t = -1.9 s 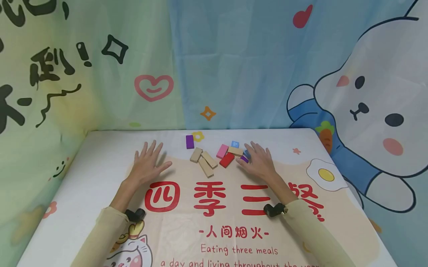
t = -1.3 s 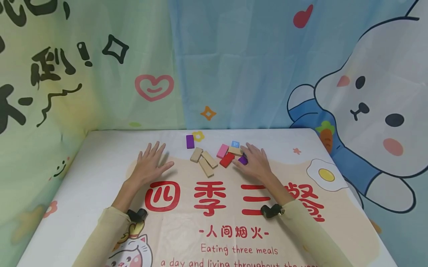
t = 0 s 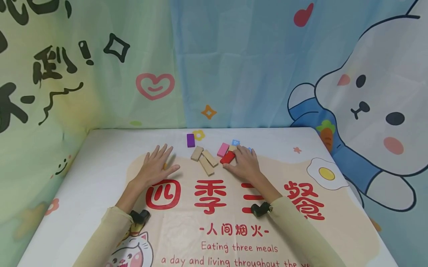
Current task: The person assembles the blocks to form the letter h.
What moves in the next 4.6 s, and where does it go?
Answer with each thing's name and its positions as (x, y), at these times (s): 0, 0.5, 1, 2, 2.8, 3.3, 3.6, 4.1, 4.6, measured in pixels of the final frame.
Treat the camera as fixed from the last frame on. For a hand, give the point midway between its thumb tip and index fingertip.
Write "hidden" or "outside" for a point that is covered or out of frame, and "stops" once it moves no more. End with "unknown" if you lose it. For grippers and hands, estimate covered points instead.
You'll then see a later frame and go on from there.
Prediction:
red rectangular block: (227, 158) (229, 157) (224, 159) (199, 186) (193, 198) (191, 200) stops
left hand: (182, 156) (186, 160) (189, 162) (197, 177) (196, 194) (195, 199) stops
right hand: (233, 157) (234, 156) (229, 159) (206, 185) (199, 196) (197, 200) (196, 201) (205, 192) (216, 180)

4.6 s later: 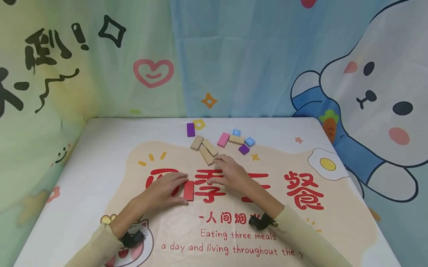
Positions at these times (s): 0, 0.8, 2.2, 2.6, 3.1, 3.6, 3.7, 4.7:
pink rectangular block: (223, 139) (223, 139) (223, 139) (223, 139) (224, 141) (224, 141) (224, 141) (196, 169)
right hand: (216, 171) (224, 166) (231, 141) (230, 139) (229, 140) (230, 140) (229, 140) (202, 168)

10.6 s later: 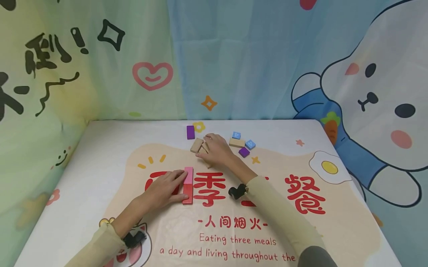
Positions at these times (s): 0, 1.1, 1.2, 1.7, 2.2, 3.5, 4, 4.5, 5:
short plain wooden block: (197, 145) (196, 145) (196, 146) (196, 147) (193, 154) (191, 157) stops
right hand: (206, 146) (205, 146) (205, 146) (204, 148) (201, 153) (199, 156) stops

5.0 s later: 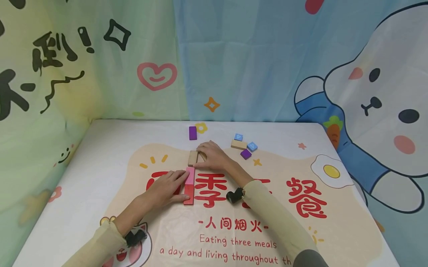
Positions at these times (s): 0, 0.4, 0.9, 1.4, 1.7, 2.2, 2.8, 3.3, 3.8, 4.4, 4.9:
right hand: (200, 158) (200, 158) (199, 158) (199, 159) (199, 159) (200, 158) (214, 144) (223, 145) (220, 151) unknown

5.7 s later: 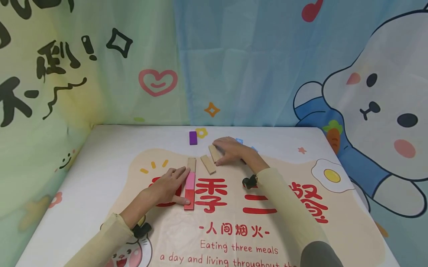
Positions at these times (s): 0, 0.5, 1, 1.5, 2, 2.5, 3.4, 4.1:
long plain wooden block: (215, 154) (214, 153) (214, 150) (198, 152) (194, 150) stops
right hand: (220, 152) (220, 153) (218, 148) (204, 150) (200, 149) (199, 147) (202, 144) (206, 151)

